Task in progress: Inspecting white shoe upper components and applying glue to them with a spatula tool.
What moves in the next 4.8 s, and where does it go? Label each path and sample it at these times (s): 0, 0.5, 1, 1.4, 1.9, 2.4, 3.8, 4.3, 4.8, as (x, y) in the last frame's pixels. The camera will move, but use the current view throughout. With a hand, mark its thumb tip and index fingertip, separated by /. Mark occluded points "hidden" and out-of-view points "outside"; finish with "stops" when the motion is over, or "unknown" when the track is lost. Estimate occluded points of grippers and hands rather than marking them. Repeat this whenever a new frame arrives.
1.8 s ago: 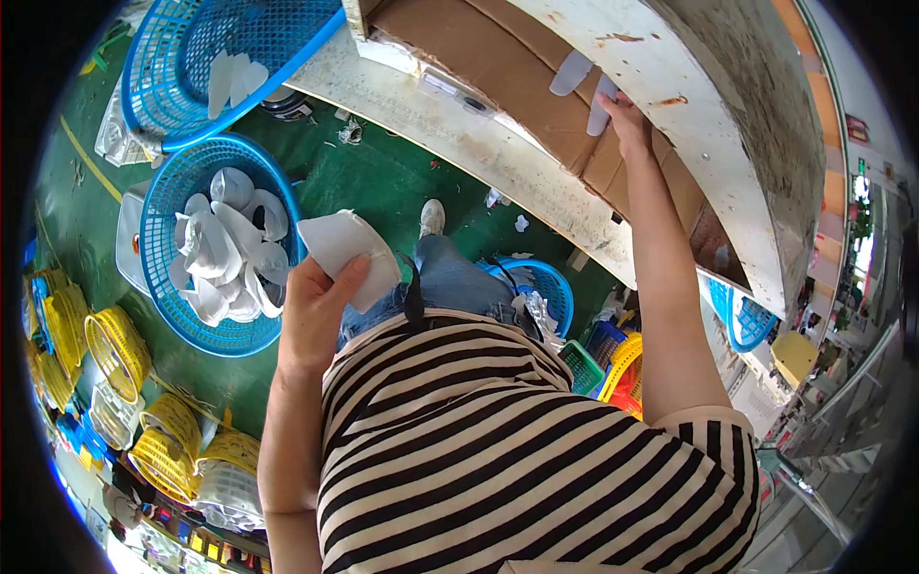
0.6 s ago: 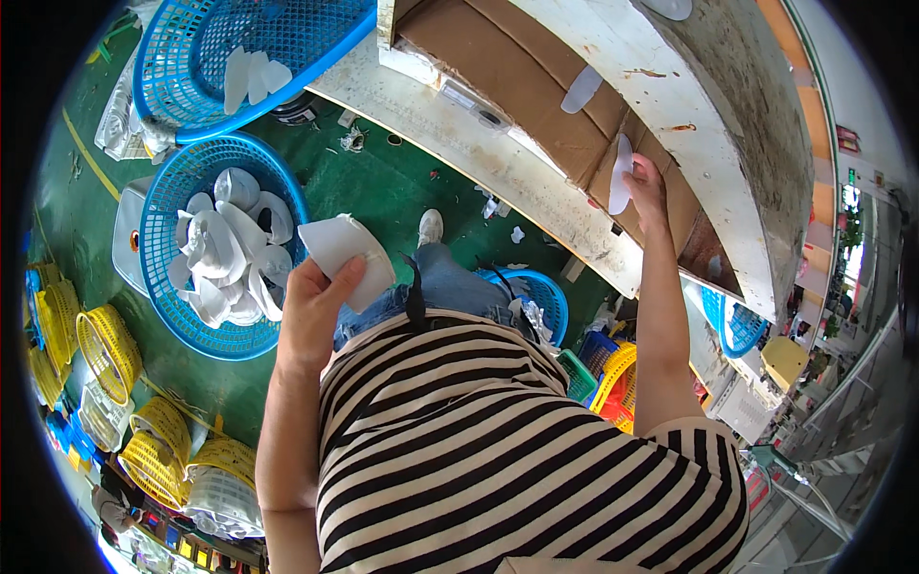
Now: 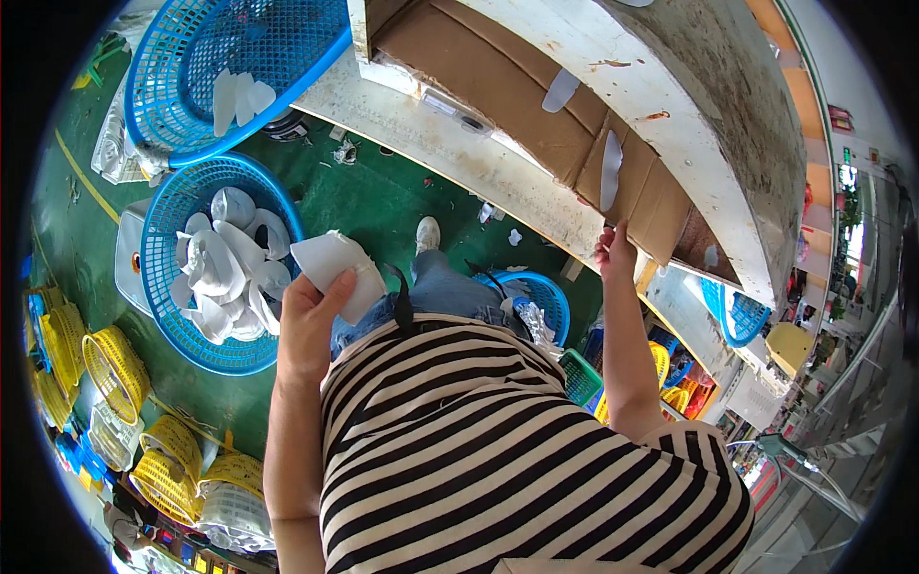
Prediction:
white shoe upper with lace trim: (342, 268) (356, 263) (354, 264) (333, 276) (351, 269) (361, 266) (366, 260) (367, 250) hidden
white flat heel stiffener: (610, 169) (610, 169) (610, 169) (610, 169) (610, 169) (610, 169) (635, 245) (674, 287) (644, 286)
large brown cardboard sheet: (488, 79) (488, 79) (488, 79) (488, 89) (487, 120) stops
small brown cardboard sheet: (640, 194) (633, 203) (632, 211) stops
left hand: (349, 273)/(355, 264) (363, 266)/(369, 260) (361, 271)/(368, 263) (337, 281)/(345, 271) (356, 273)/(363, 265) (366, 266)/(372, 260) (373, 264)/(379, 256) (371, 257)/(373, 247) unknown
right hand: (624, 216)/(609, 227) (614, 248)/(606, 245) (533, 152)/(545, 143) (521, 179)/(522, 160) (514, 220)/(514, 197) (508, 275)/(508, 270) (584, 231)/(595, 217) (600, 261)/(586, 236) (556, 252)/(539, 215)

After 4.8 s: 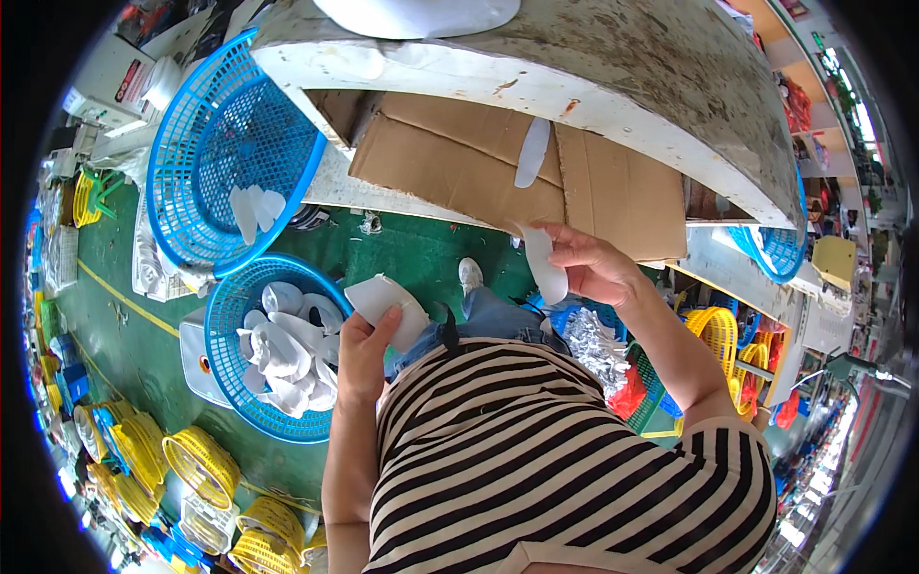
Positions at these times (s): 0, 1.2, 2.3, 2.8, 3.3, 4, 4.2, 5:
white shoe upper with lace trim: hidden (385, 311) (386, 309) (345, 306) (341, 300) (383, 289) (388, 292) (389, 301)
white flat heel stiffener: (544, 264) (559, 215) (347, 319) (278, 357) (284, 350) (284, 339) (285, 337) (304, 344)
right hand: (553, 256)/(532, 228) (570, 221)/(575, 215) (456, 319)/(437, 240) (413, 347)/(373, 279) (411, 341)/(372, 272) (407, 344)/(412, 286) (411, 342)/(414, 291) (387, 314)/(386, 290)

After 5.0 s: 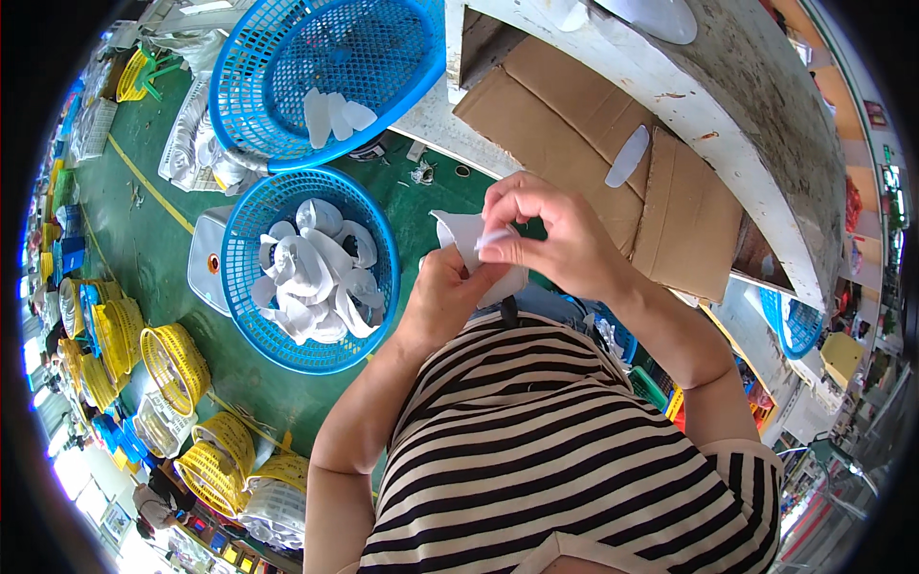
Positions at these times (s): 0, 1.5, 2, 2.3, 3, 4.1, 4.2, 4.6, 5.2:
white shoe upper with lace trim: (474, 247) (487, 241) (484, 240) (468, 230) (491, 262) (488, 242) (486, 249) (489, 248) (434, 214)
white flat heel stiffener: (494, 247) (489, 247) (486, 246) (469, 235) hidden hidden hidden hidden hidden
left hand: (502, 268)/(505, 266) (477, 239)/(491, 227) (437, 211)/(473, 221) (408, 197)/(451, 198) (442, 224)/(450, 193) (405, 239)/(446, 238) (396, 247)/(444, 237) (403, 236)/(450, 227) (402, 222)/(431, 205)
right hand: (489, 257)/(494, 233) (506, 235)/(500, 183) (514, 189)/(495, 189) (494, 250)/(503, 247) (532, 233)/(512, 195) (534, 167)/(532, 193) (523, 170)/(515, 194) (508, 186)/(494, 204) (463, 228)/(470, 204)

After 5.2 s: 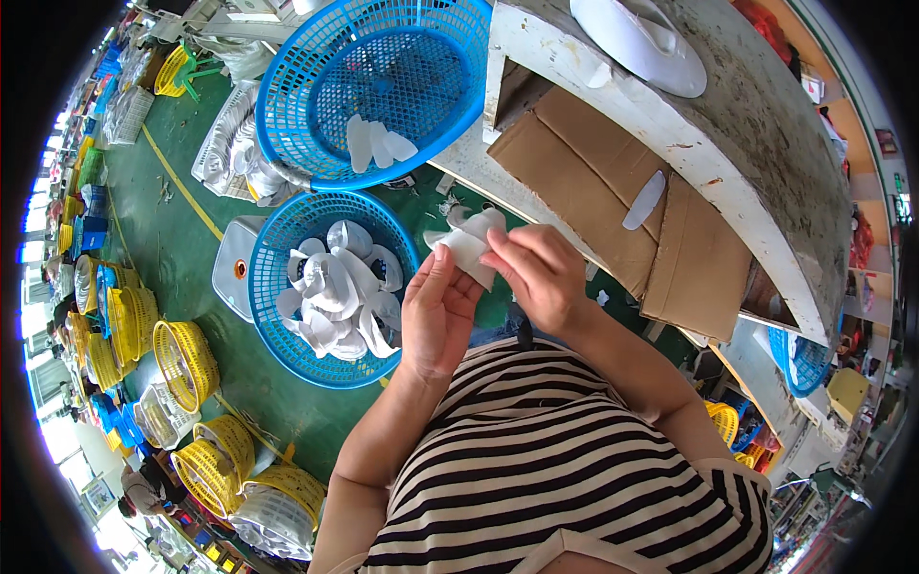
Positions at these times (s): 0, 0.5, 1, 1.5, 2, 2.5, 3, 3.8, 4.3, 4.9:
white shoe upper with lace trim: (468, 244) (482, 259) (444, 215) (446, 255) (503, 336) (470, 342) (465, 324) (478, 352) (448, 342) (446, 343)
left hand: (438, 249)/(465, 235) (421, 260)/(451, 250) (410, 247)/(431, 227) (379, 267)/(453, 227) (480, 300)/(486, 238) (500, 284)/(498, 272) (502, 285)/(496, 276) (461, 283)/(474, 265) (483, 301)/(477, 285) (437, 323)/(444, 308)
right hand: (493, 258)/(501, 237) (533, 212)/(519, 218) (513, 241)/(473, 270) (523, 316)/(506, 303) (525, 269)/(528, 256) (523, 288)/(528, 290) (531, 281)/(542, 285) (518, 308)/(522, 354) (502, 312)/(521, 334) (501, 301)/(500, 325)

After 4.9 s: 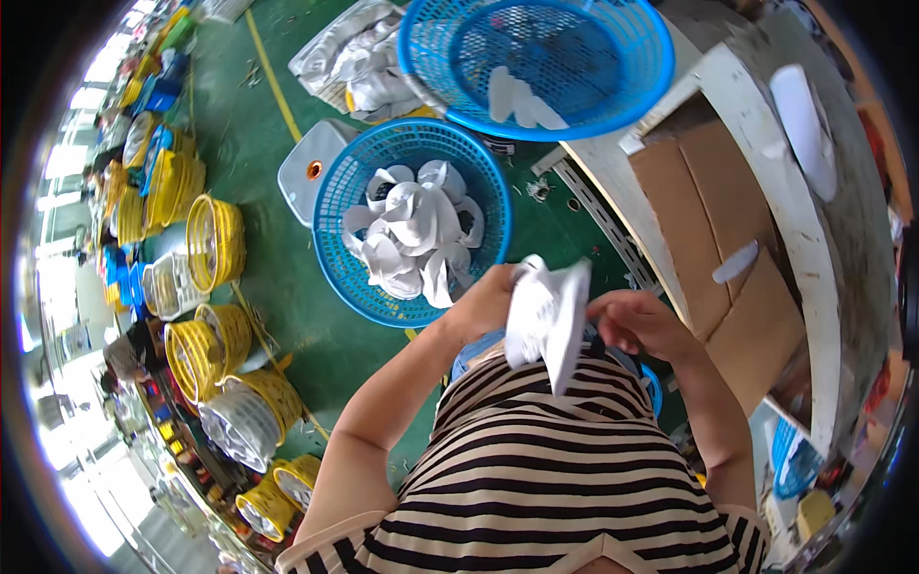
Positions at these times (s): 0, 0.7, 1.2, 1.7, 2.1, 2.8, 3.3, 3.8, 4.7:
white shoe upper with lace trim: (546, 320) (429, 287) (457, 287) stops
white shoe upper: (804, 129) (804, 129) (755, 45) (570, 238) (613, 269) (627, 284) (601, 269) (589, 281) (597, 283)
left hand: (534, 297)/(543, 285) (402, 295)/(410, 310) (405, 216)/(414, 216) (576, 239)/(585, 226) (631, 278)/(629, 273) (644, 302)/(649, 289) (619, 286)/(626, 270) (606, 289)/(609, 270) (615, 290)/(618, 273)
right hand: (611, 299)/(596, 321) (626, 287)/(617, 290) (774, 100)/(780, 81) (620, 277)/(627, 245) (656, 289)/(647, 280) (670, 316)/(683, 300) (696, 279)/(694, 277) (737, 258)/(738, 262) (732, 253)/(737, 250)

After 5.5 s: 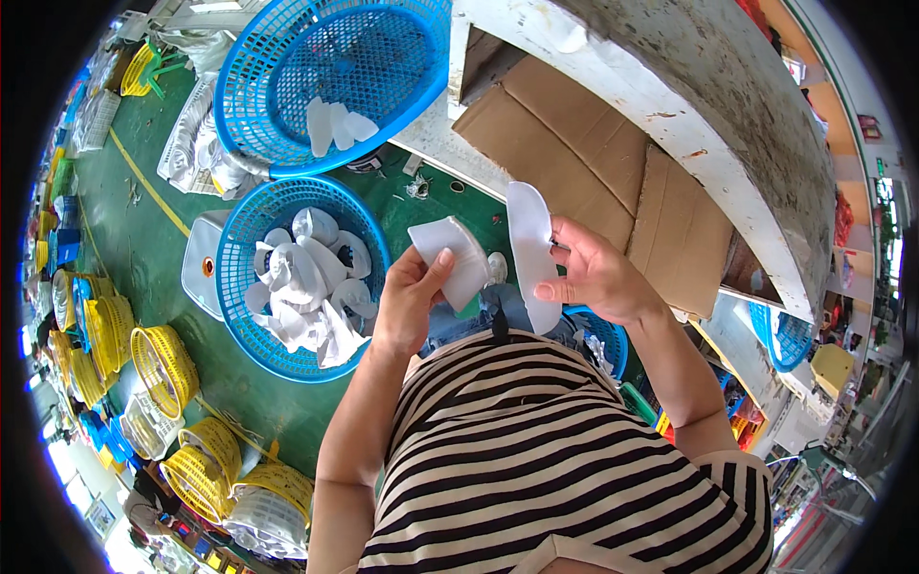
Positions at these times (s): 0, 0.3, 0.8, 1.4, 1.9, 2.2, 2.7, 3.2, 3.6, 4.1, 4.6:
white shoe upper: (454, 258) (458, 258) (445, 251) (444, 248) (478, 253) (488, 249) (490, 277) (500, 291) (506, 314) (540, 291) (550, 275)
white flat heel stiffener: (533, 257) (508, 268) (476, 283) (478, 274) (451, 260) (460, 256) (472, 261) (493, 276) (530, 290) (574, 259) (572, 242)
left hand: (444, 251)/(457, 245) (430, 240)/(468, 242) (428, 249)/(484, 255) (490, 276)/(491, 258) (457, 243)/(458, 236) (464, 240)/(470, 231) (494, 285)/(491, 270) (506, 306)/(506, 286) (514, 322)/(516, 312) (536, 316)/(541, 303) (544, 302)/(548, 290)
right hand: (542, 290)/(523, 224) (525, 305)/(511, 219) (503, 321)/(483, 234) (494, 316)/(482, 224) (485, 321)/(496, 312) (494, 309)/(503, 306) (515, 248)/(510, 233) (499, 259)/(504, 245) (504, 257)/(492, 240) (606, 286)/(596, 290) (624, 229)/(615, 228)

